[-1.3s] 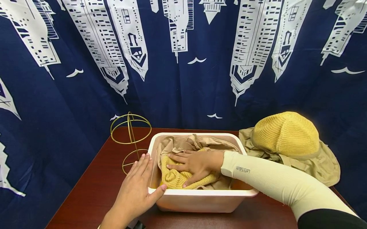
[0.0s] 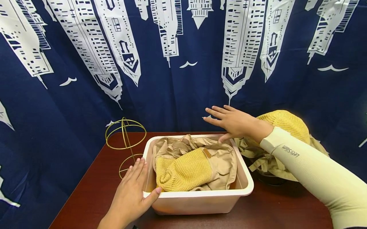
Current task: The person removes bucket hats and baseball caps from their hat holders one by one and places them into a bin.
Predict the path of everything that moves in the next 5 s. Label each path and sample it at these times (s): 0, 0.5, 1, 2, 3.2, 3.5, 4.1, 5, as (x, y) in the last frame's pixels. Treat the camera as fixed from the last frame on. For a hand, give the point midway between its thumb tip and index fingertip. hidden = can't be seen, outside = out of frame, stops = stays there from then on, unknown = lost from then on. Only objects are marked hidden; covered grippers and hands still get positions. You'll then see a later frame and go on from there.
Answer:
yellow knit bucket hat with khaki brim and bow: (285, 132) (285, 132) (285, 132) (278, 142) (278, 139) (282, 127) (249, 122) (194, 152)
right hand: (215, 131) (205, 144) (222, 123) (269, 121) (277, 114) (285, 99) (253, 99) (188, 142)

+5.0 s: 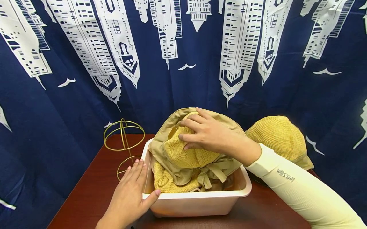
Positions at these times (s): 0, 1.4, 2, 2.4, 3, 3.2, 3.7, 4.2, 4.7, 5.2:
yellow knit bucket hat with khaki brim and bow: (194, 151) (197, 151) (197, 155) (196, 159) (191, 163) (192, 164) (190, 168) (189, 174) (191, 173) (192, 170)
right hand: (187, 143) (181, 182) (200, 142) (194, 164) (182, 174) (181, 176) (177, 174) (175, 179) (174, 178) (180, 156)

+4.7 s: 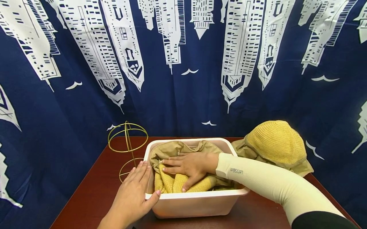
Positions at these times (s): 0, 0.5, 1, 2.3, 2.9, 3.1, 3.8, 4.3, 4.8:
yellow knit bucket hat with khaki brim: (276, 146) (276, 146) (276, 146) (276, 146) (276, 146) (277, 145) (273, 143) (272, 141) (269, 140)
right hand: (176, 179) (183, 157) (178, 173) (240, 128) (268, 131) (268, 133) (267, 134) (269, 133) (270, 129)

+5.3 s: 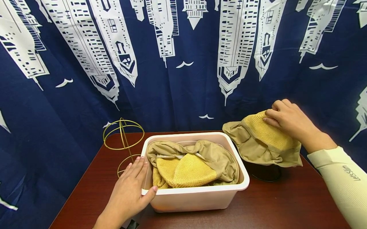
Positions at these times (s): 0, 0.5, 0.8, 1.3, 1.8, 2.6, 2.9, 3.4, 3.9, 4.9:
yellow knit bucket hat with khaki brim: (265, 136) (268, 141) (266, 139) (266, 139) (267, 138) (270, 126) (265, 116) (236, 110) (201, 117) (190, 142)
right hand: (269, 119) (265, 123) (266, 122) (267, 120) (269, 120) (274, 111) (273, 102) (241, 100) (202, 121) (188, 137)

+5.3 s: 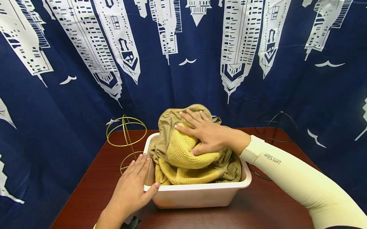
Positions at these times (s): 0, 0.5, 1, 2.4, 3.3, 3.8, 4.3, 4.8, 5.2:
yellow knit bucket hat with khaki brim: (193, 141) (186, 148) (183, 153) (189, 154) (191, 161) (189, 163) (187, 167) (188, 167) (188, 161)
right hand: (186, 139) (178, 157) (176, 165) (161, 131) (173, 165) (168, 167) (166, 169) (167, 166) (173, 152)

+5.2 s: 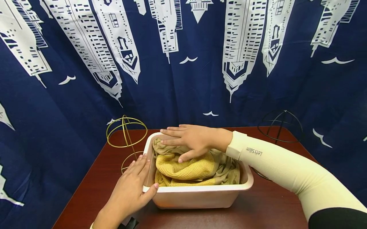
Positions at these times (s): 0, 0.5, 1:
right hand: (173, 153) (171, 162) (171, 167)

